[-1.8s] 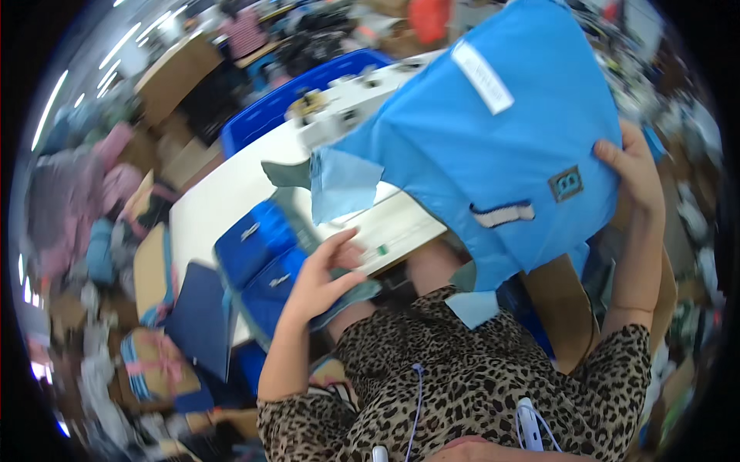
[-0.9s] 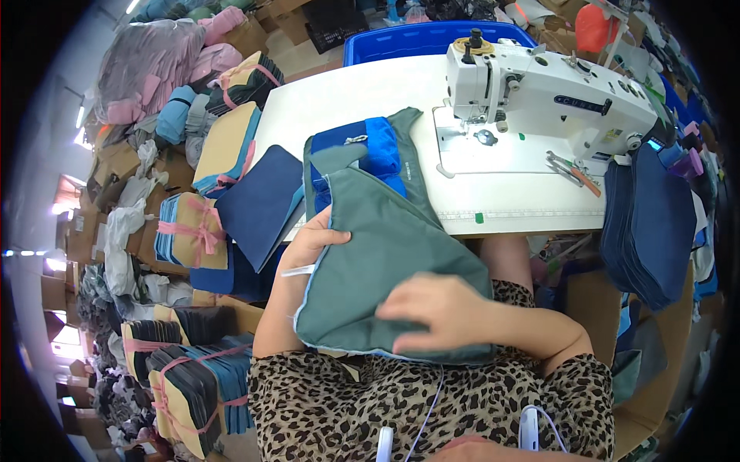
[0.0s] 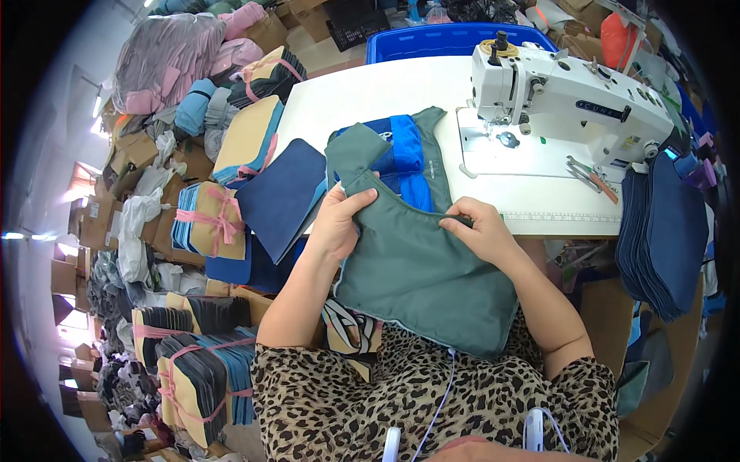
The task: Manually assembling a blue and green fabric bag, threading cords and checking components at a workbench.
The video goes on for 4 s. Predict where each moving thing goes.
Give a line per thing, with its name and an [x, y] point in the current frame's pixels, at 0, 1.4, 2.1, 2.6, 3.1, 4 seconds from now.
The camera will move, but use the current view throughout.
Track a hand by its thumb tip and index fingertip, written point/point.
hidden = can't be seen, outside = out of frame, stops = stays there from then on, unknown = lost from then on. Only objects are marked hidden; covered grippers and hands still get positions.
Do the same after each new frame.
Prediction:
light blue bag panel with green lining: [422, 266] [379, 190] [264, 205] [222, 192] [380, 175] [383, 209]
left hand: [373, 189]/[377, 180] [397, 71]/[384, 69] [162, 121]/[165, 108] [75, 157]/[77, 143] [412, 246]/[426, 230] [409, 122]/[396, 115]
right hand: [447, 222]/[450, 220] [440, 258]/[442, 254] [338, 356]/[315, 334] [361, 226]/[355, 217] [423, 135]/[430, 112] [437, 212]/[430, 194]

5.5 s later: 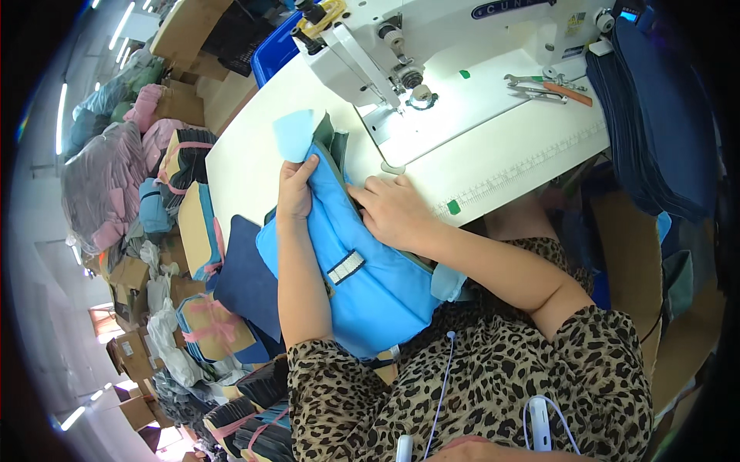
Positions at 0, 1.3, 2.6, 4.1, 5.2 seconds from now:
light blue bag panel with green lining: [356, 271] [360, 276] [355, 265] [358, 257] [361, 247]
dark blue pocket panel with green trim: [335, 152] [341, 179] [345, 177] [345, 177] [447, 180]
zipper slider with braided pull cord: hidden hidden [585, 132] [475, 251] [469, 186]
left hand: [314, 155]/[314, 143] [332, 169]/[329, 147] [324, 163]/[316, 144] [320, 156]/[312, 142] [320, 171]/[270, 158]
right hand: [367, 210]/[353, 189] [365, 208]/[350, 194] [572, 125]/[570, 115] [462, 275]/[459, 245] [449, 189]/[454, 184]

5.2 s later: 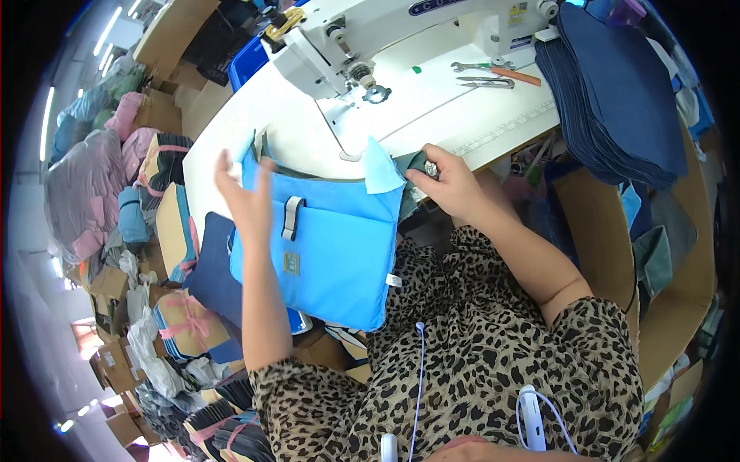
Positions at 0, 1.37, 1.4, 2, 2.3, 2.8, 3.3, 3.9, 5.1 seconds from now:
light blue bag panel with green lining: [321, 243] [293, 249] [294, 249] [311, 243] [313, 251] [307, 246] stops
dark blue pocket panel with green trim: [407, 165] [388, 197] [388, 197] [280, 165] stops
zipper slider with braided pull cord: [430, 169] [425, 155] [424, 154] [336, 128] [413, 123] [415, 141] [418, 143] [364, 147] [389, 149]
left hand: [276, 163]/[229, 154] [369, 187]/[380, 160] [368, 187]/[376, 162] [368, 187]/[368, 173] [366, 182]/[362, 164] [367, 176]/[363, 150] [368, 176]/[366, 150] [375, 181]/[372, 164] [380, 182]/[367, 178]
right hand: [409, 173]/[414, 168] [412, 164]/[410, 159] [411, 163]/[409, 158] [339, 147]/[332, 140] [405, 117]/[387, 124] [409, 150]/[398, 145] [410, 162]/[404, 148] [368, 164]/[353, 155] [382, 166]/[374, 156]

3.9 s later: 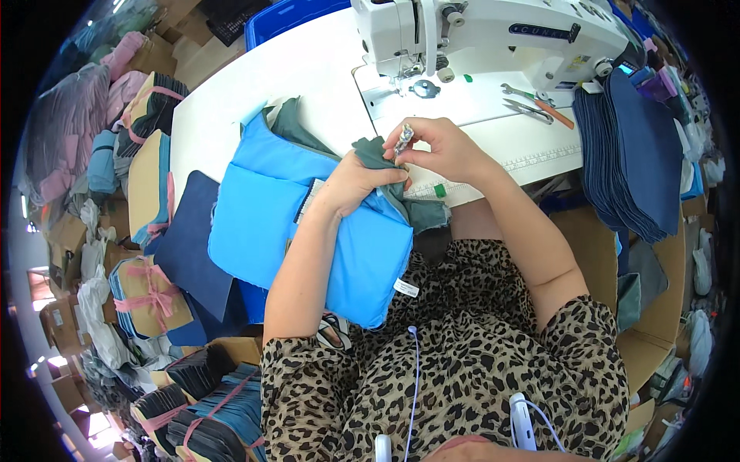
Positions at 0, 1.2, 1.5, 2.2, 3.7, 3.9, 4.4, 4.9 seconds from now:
light blue bag panel with green lining: [306, 225] [311, 228] [308, 231] [312, 220] [286, 267] [288, 270] [292, 266] [295, 261]
dark blue pocket panel with green trim: [303, 134] [303, 134] [303, 134] [303, 134] [356, 229] stops
zipper slider with braided pull cord: [402, 141] [425, 150] [425, 155] [392, 154] [307, 167] [313, 166] [370, 176] [365, 181]
left hand: [403, 176]/[403, 159] [405, 179]/[394, 171] [410, 182]/[398, 173] [404, 179]/[389, 170] [331, 199]/[308, 187] [331, 199]/[315, 191] [339, 201]/[330, 190] [334, 197]/[319, 183]
right hand: [402, 158]/[390, 145] [414, 163]/[409, 152] [416, 170]/[410, 160] [402, 144]/[406, 125] [346, 193]/[350, 189] [349, 191]/[353, 183] [359, 199]/[354, 191] [361, 198]/[365, 167]

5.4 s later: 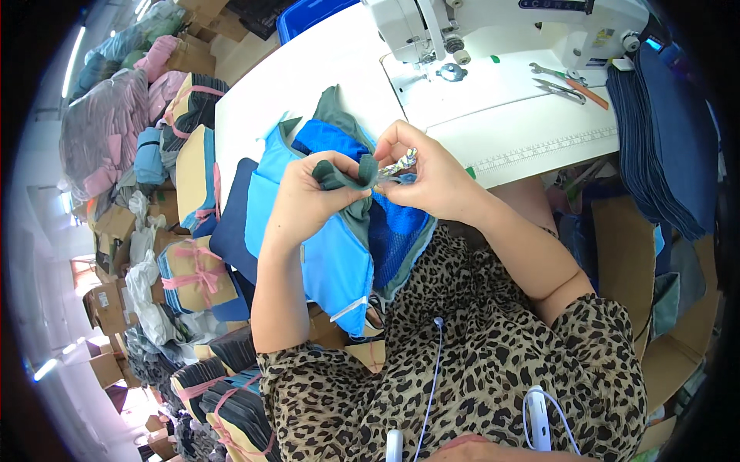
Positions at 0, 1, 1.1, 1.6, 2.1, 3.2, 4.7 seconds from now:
dark blue pocket panel with green trim: [393, 217] [394, 220] [394, 220] [395, 213] [352, 155] stops
zipper slider with braided pull cord: [397, 165] [392, 163] [398, 167] [374, 218] [395, 222] [398, 207] hidden
left hand: [366, 193]/[358, 179] [367, 192]/[356, 176] [368, 197]/[359, 177] [369, 189]/[372, 187] [373, 204]/[366, 190] [367, 190]/[369, 182] [372, 200]/[386, 185]
right hand: [382, 190]/[379, 161] [383, 186]/[383, 155] [384, 186]/[386, 155] [387, 182]/[387, 153] [397, 194]/[393, 167] [394, 189]/[397, 161] [403, 182]/[414, 170]

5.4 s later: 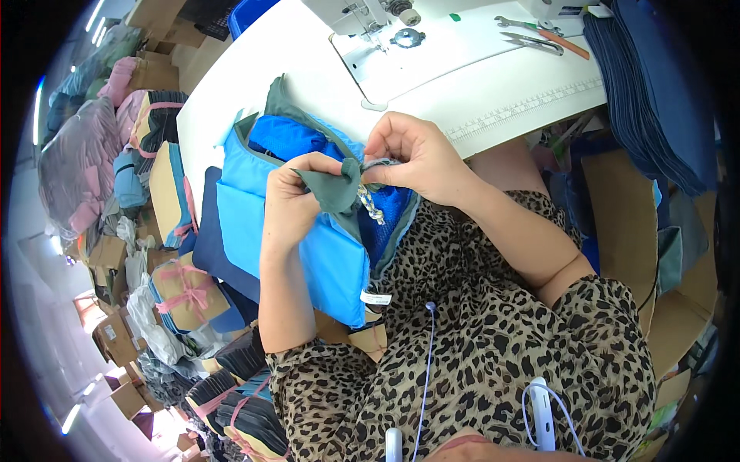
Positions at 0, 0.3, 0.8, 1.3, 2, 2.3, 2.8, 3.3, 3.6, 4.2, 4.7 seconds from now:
light blue bag panel with green lining: [306, 240] [304, 242] [306, 243] [303, 243] [306, 241] [307, 243] [296, 235] [294, 225] [294, 225] [293, 226] [297, 236]
dark blue pocket panel with green trim: [310, 141] [308, 142] [306, 143] [306, 142] [307, 143] [307, 143] [301, 141] [301, 141] [301, 142] [302, 142] [293, 134]
zipper slider with braided pull cord: [369, 204] [364, 203] [388, 206] [369, 201] [373, 203] [375, 205] [370, 198] [404, 191] [404, 192] [404, 192] [361, 183]
left hand: [344, 185]/[343, 170] [341, 182]/[340, 168] [346, 185]/[347, 171] [347, 181]/[341, 168] [351, 184]/[346, 171] [348, 185]/[351, 169] [357, 182]/[352, 168] [377, 187]/[381, 173] [377, 192]/[385, 178] [379, 187]/[382, 174] [339, 166]/[332, 156]
right hand: [367, 178]/[369, 155] [369, 180]/[376, 158] [369, 177]/[380, 159] [376, 178]/[376, 172] [375, 183]/[372, 181] [373, 181]/[372, 183] [383, 168]/[379, 163] [396, 154]/[396, 149] [398, 155]/[401, 154] [404, 149]/[400, 138] [375, 157]/[371, 157]

